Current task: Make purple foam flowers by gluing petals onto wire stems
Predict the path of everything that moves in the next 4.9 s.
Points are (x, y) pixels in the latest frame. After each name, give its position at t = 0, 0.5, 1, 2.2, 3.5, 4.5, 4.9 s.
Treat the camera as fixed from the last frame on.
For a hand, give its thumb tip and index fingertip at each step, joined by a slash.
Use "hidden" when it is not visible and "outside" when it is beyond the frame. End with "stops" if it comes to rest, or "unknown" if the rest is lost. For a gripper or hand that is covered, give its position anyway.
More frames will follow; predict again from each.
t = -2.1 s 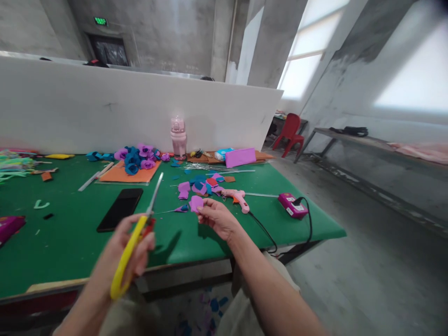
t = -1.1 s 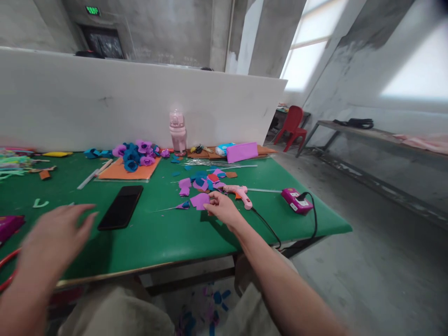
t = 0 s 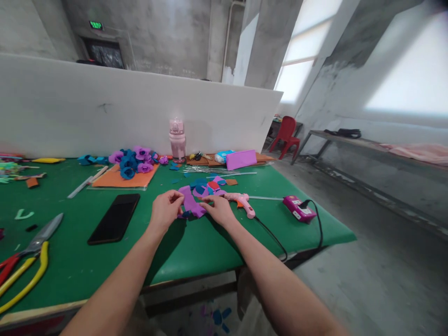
pink hot glue gun: (241, 200) (241, 200) (241, 200) (227, 196) (213, 222) stops
purple foam petal: (188, 197) (198, 202) (200, 215) (194, 230) stops
left hand: (186, 198)/(185, 200) (198, 203)/(193, 203) (200, 212)/(195, 214) (195, 224)/(192, 226) (194, 228)/(192, 230) stops
right hand: (201, 200)/(201, 202) (197, 202)/(199, 207) (247, 202)/(251, 206) (232, 204)/(224, 205) (218, 232)/(223, 239) stops

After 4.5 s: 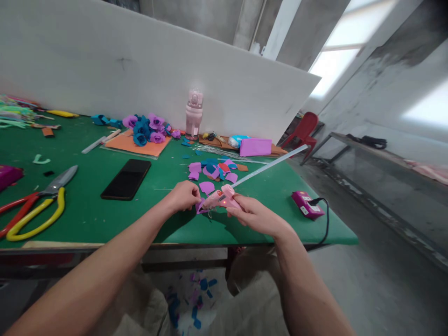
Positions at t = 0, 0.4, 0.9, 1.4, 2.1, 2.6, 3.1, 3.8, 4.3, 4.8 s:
pink hot glue gun: (223, 198) (223, 197) (226, 197) (228, 196) (230, 196) (232, 196) (234, 195) (226, 197) (234, 194) (226, 196)
right hand: (227, 209)/(230, 215) (228, 208)/(232, 215) (229, 208)/(233, 215) (231, 207)/(234, 214) (234, 206)/(234, 212) (236, 206)/(237, 212) (238, 204)/(236, 208) (231, 208)/(234, 215) (237, 204)/(237, 209) (230, 208)/(232, 213)

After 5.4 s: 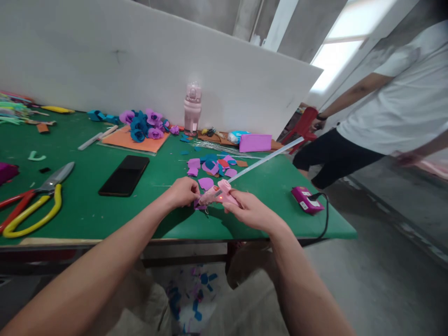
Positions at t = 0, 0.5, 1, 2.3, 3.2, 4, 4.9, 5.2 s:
pink hot glue gun: (221, 192) (220, 192) (219, 192) (253, 185) (262, 194) stops
purple foam petal: (198, 203) (198, 204) (198, 204) (204, 201) (227, 195) (228, 198) (224, 196) (225, 195)
left hand: (199, 198)/(198, 200) (200, 198)/(198, 201) (199, 198)/(199, 201) (206, 194)/(200, 195) (180, 168)/(178, 172) (202, 205)/(199, 201) (223, 218)/(214, 215) (223, 218)/(215, 215)
right hand: (225, 204)/(227, 211) (224, 204)/(225, 210) (223, 204)/(224, 210) (254, 186)/(258, 197) (229, 197)/(232, 198) stops

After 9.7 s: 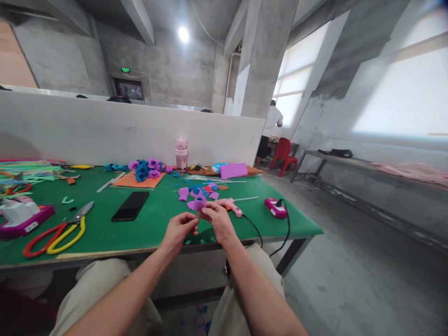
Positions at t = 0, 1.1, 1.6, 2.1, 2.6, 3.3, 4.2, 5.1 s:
thin wire stem: hidden (188, 214) (191, 220) (193, 225) (195, 227) (196, 228) (196, 230) (193, 221)
left hand: (200, 220)/(198, 220) (191, 212)/(191, 211) (190, 211)/(191, 211) (192, 214)/(191, 213) (191, 214)/(191, 214) (193, 215)/(192, 214) (190, 211)/(191, 214) (194, 215)/(194, 217)
right hand: (202, 209)/(201, 207) (198, 210)/(201, 202) (192, 216)/(194, 209) (193, 217)/(196, 209) (192, 218)/(196, 210) (193, 218)/(198, 211) (192, 214)/(195, 210) (192, 212)/(194, 206)

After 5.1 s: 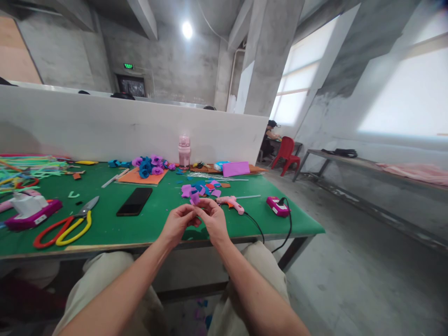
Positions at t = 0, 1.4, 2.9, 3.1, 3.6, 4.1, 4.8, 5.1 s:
pink hot glue gun: (231, 202) (231, 202) (231, 202) (231, 202) (232, 196) (228, 191) (217, 194) (215, 196)
purple foam petal: (195, 199) (196, 198) (193, 195) (188, 193) stops
thin wire stem: (196, 217) (198, 215) (194, 213) (190, 209) stops
left hand: (198, 211)/(197, 213) (202, 213)/(201, 215) (199, 211)/(195, 207) (195, 207)/(190, 203) (190, 203)/(188, 201) stops
right hand: (195, 208)/(197, 202) (200, 202)/(201, 203) (201, 202)/(202, 198) (230, 194)/(231, 192) (237, 201)/(236, 202) (232, 194)/(223, 197) (217, 203)/(213, 203) (216, 207)/(213, 207)

